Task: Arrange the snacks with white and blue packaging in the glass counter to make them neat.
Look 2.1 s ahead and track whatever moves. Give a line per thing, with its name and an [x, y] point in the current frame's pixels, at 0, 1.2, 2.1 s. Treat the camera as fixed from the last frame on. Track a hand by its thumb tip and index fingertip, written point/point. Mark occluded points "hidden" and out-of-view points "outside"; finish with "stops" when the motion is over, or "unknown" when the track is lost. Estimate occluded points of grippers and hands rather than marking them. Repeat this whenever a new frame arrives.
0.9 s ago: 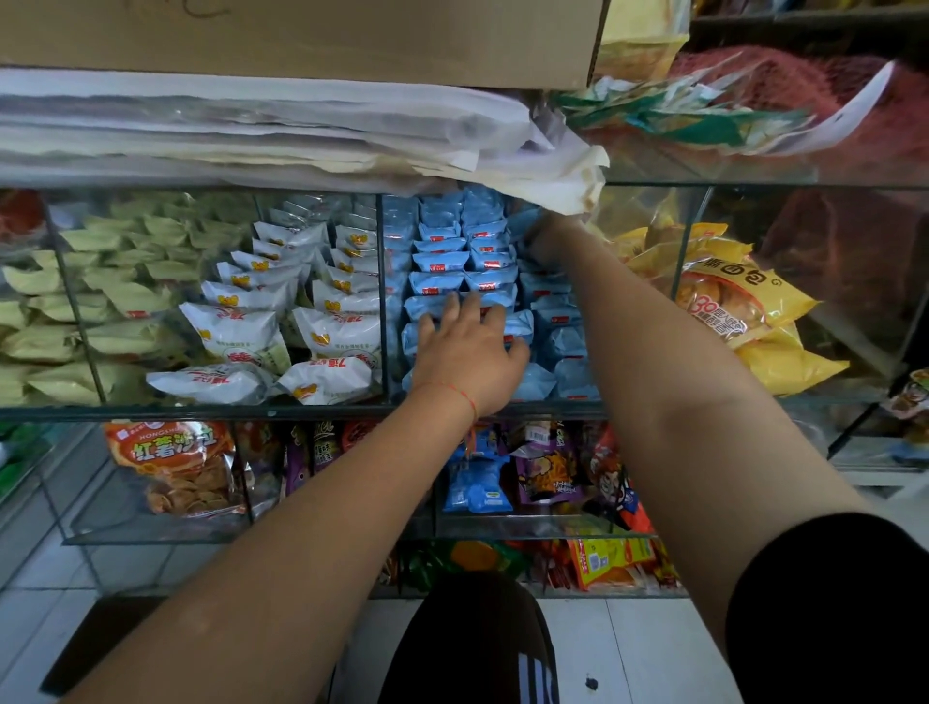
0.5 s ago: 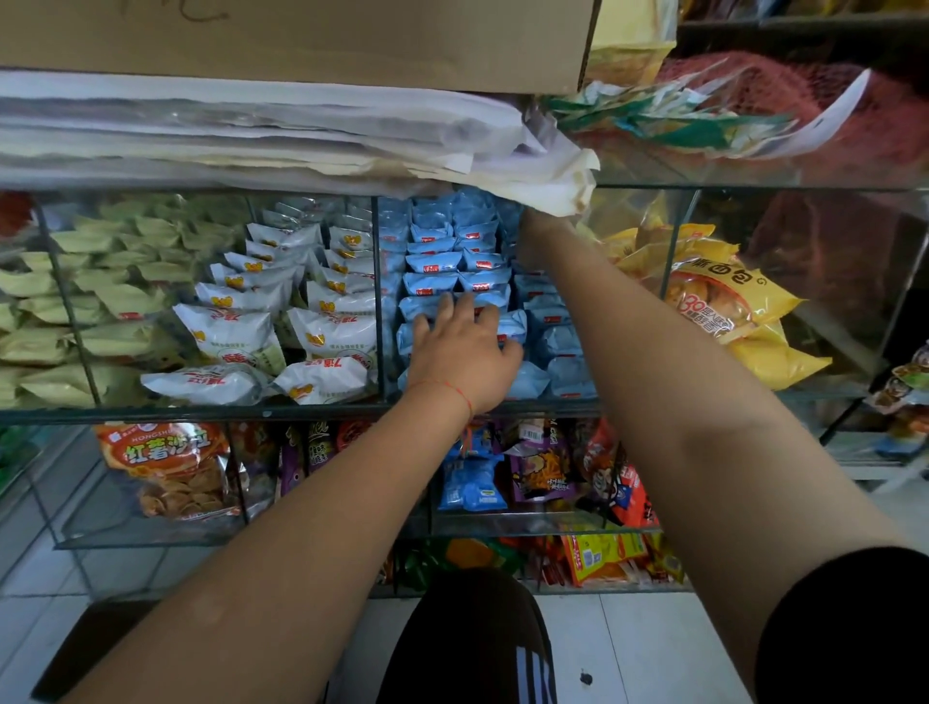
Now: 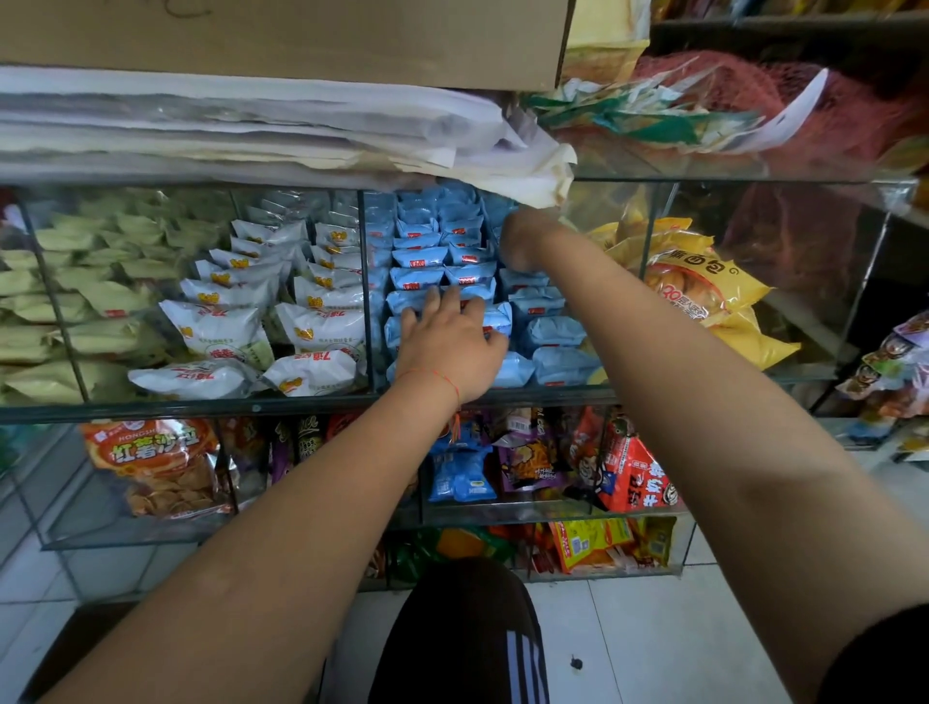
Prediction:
light blue snack packet: [539, 306] [535, 306] [527, 286]
left hand: [491, 324]/[478, 296] [482, 367]/[454, 334] [505, 341]/[508, 327]
right hand: [518, 244]/[515, 247] [553, 333]/[544, 332] [543, 309]/[537, 307]

